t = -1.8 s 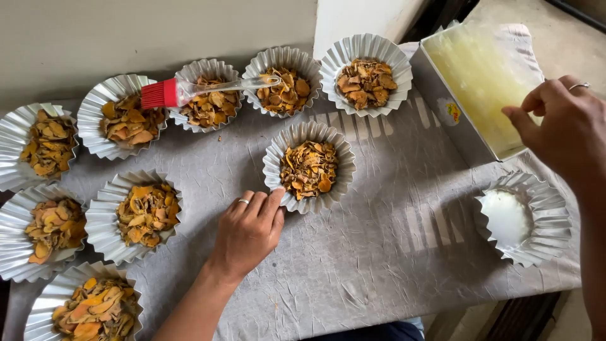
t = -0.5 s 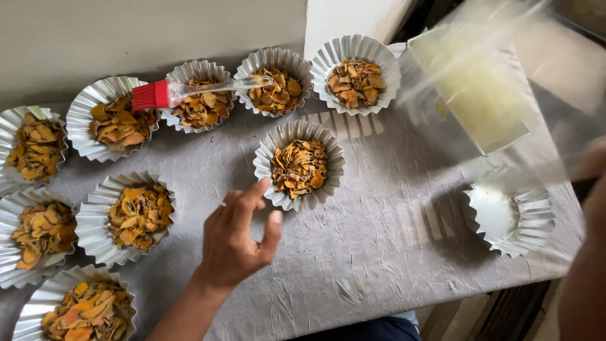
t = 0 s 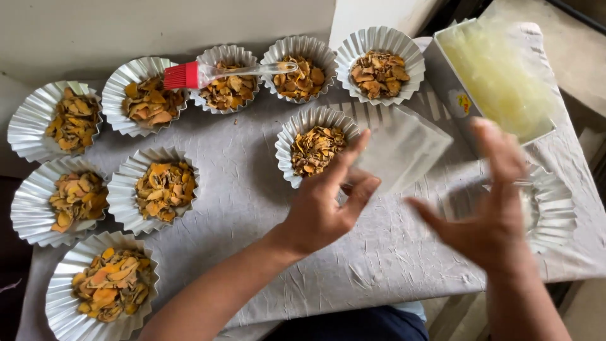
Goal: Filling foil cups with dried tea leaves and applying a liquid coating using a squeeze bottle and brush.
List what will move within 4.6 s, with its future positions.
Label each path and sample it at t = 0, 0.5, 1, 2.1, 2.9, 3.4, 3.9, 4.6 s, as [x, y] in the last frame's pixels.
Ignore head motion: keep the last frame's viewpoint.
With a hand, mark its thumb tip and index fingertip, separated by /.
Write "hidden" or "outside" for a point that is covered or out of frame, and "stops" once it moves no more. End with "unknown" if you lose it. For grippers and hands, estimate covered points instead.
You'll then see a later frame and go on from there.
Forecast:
small clear plastic bag: [400, 152] [398, 159] [401, 175] [393, 166] [386, 135] [386, 138] [384, 143] [401, 131]
bunch of dried orange-brown slices: [316, 150] [316, 150] [316, 150] [316, 150] [339, 156] [338, 157] [348, 144] [347, 151]
left hand: [376, 188]/[364, 135] [393, 204]/[384, 161] [408, 214]/[392, 163] [359, 164]/[372, 157] [323, 161]/[335, 149] [325, 156]/[326, 154] [354, 152]/[352, 129] [341, 148]/[344, 131]
right hand: [406, 200]/[480, 134] [360, 189]/[423, 121] [370, 188]/[404, 139] [366, 195]/[386, 134] [380, 163]/[377, 103] [370, 174]/[381, 103] [363, 176]/[374, 110] [384, 161]/[411, 92]

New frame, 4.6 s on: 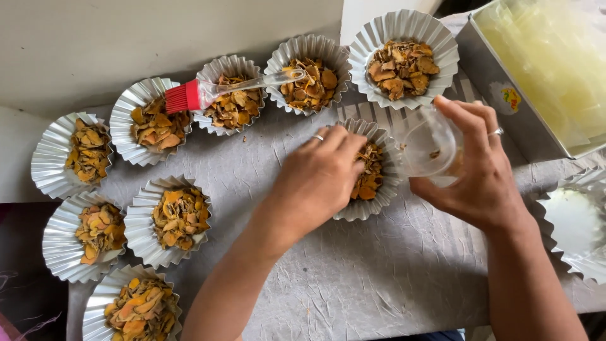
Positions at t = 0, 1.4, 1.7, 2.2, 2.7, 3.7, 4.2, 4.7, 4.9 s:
small clear plastic bag: [431, 147] [420, 150] [413, 157] [410, 156] [448, 142] [417, 156] [409, 159] stops
bunch of dried orange-brown slices: [366, 172] [350, 172] [366, 171] [378, 164] [438, 156] [363, 172] [370, 172] [386, 167] [396, 166]
left hand: [360, 169]/[362, 148] [342, 173]/[351, 154] [359, 171]/[364, 153] [366, 170]/[388, 147] [378, 162]/[383, 153] [333, 168]/[346, 171] [349, 166]/[366, 161] [374, 167]/[391, 132] [376, 161]/[388, 135]
right hand: [412, 179]/[441, 102] [405, 180]/[412, 115] [395, 188]/[399, 126] [386, 188]/[406, 121] [410, 187]/[451, 96] [409, 189]/[413, 121] [396, 192]/[398, 127] [390, 189]/[407, 124] [390, 209]/[423, 115]

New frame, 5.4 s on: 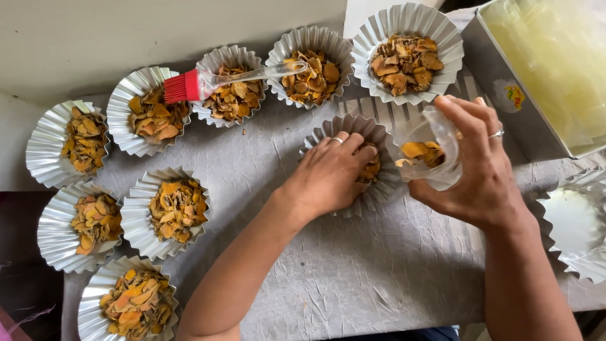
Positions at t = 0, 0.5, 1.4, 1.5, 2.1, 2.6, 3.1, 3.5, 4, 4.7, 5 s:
small clear plastic bag: [428, 150] [417, 155] [411, 153] [411, 151] [403, 153] [410, 155] [414, 161] [410, 146] [407, 151] [399, 158] [403, 158]
bunch of dried orange-brown slices: [422, 153] [405, 159] [381, 149] [382, 149] [382, 153] [399, 159] [408, 166] [413, 156] [418, 159] [364, 160] [378, 159]
left hand: [350, 180]/[369, 156] [334, 167]/[353, 163] [383, 157]/[383, 125] [384, 159]/[384, 129] [358, 160]/[386, 137] [402, 178]/[392, 148] [409, 221]/[400, 156] [342, 190]/[342, 164] [324, 169]/[342, 161] [348, 168]/[359, 152] [377, 171]/[382, 149]
right hand: [410, 179]/[441, 106] [409, 183]/[420, 112] [390, 191]/[415, 115] [389, 189]/[414, 116] [384, 184]/[409, 117] [387, 183]/[423, 113] [386, 200]/[425, 115] [394, 183]/[416, 106] [395, 188]/[414, 112] [387, 192]/[401, 123] [386, 185]/[401, 122]

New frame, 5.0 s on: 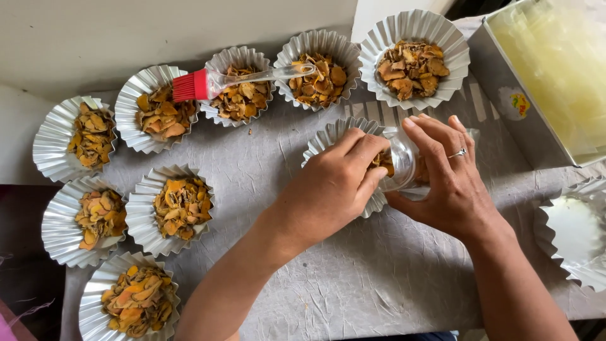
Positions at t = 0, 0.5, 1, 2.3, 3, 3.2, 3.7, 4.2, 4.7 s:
small clear plastic bag: [407, 161] [409, 160] [413, 167] [420, 151] [416, 156] [410, 160] [409, 156] [410, 157] [423, 147]
bunch of dried orange-brown slices: [383, 161] [395, 160] [402, 168] [419, 155] [413, 162] [415, 168] [355, 149] [396, 161] [418, 146]
left hand: [382, 173]/[388, 151] [368, 173]/[386, 163] [382, 212]/[407, 178] [328, 173]/[347, 160] [331, 178]/[353, 162] [333, 178]/[356, 165] [368, 164]/[364, 151] [366, 164]/[404, 145] [348, 155]/[342, 178]
right hand: [390, 188]/[407, 126] [392, 189]/[418, 122] [384, 196]/[419, 128] [402, 181]/[440, 112] [400, 185]/[429, 122] [398, 188]/[413, 125] [390, 188]/[411, 122] [393, 188]/[416, 119] [406, 175]/[446, 105]

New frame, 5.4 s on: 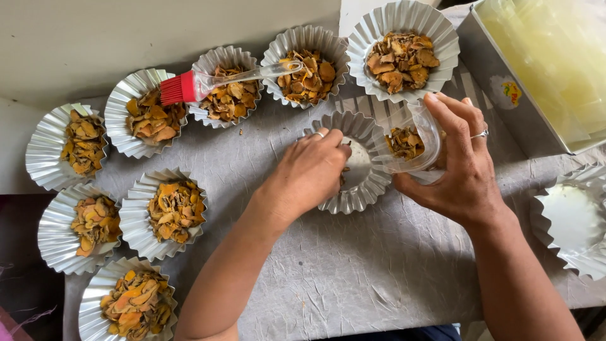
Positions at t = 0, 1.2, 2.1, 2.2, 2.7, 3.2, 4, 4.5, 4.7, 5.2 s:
small clear plastic bag: [411, 139] [401, 148] [405, 151] [406, 153] [414, 154] [412, 153] [408, 157] [409, 158] [412, 154] [413, 148]
bunch of dried orange-brown slices: [404, 143] [392, 151] [399, 158] [398, 158] [411, 157] [407, 156] [401, 160] [404, 161] [406, 157] [408, 150]
left hand: [319, 163]/[333, 171] [318, 177]/[345, 166] [382, 162]/[395, 145] [381, 158]/[395, 141] [312, 187]/[341, 171] [359, 183]/[353, 157] [316, 162]/[341, 165] [383, 162]/[394, 146] [373, 144]/[378, 130] [347, 175]/[359, 154]
right hand: [397, 169]/[429, 100] [389, 177]/[413, 112] [388, 184]/[412, 112] [386, 186]/[414, 113] [395, 189]/[430, 108] [395, 185]/[425, 108] [391, 191]/[422, 115] [386, 190]/[418, 113] [389, 187]/[429, 109] [395, 178]/[432, 103]

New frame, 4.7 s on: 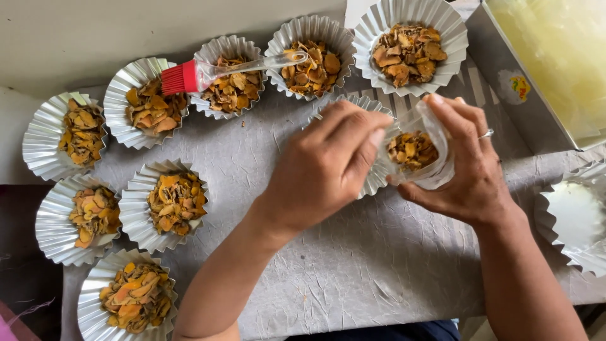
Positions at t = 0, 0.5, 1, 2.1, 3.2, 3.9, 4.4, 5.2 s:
left hand: [381, 136]/[386, 123] [350, 169]/[363, 148] [331, 163]/[353, 153] [323, 153]/[350, 149] [323, 159]/[349, 149] [316, 141]/[338, 141] [312, 158]/[330, 171] [319, 168]/[343, 151]

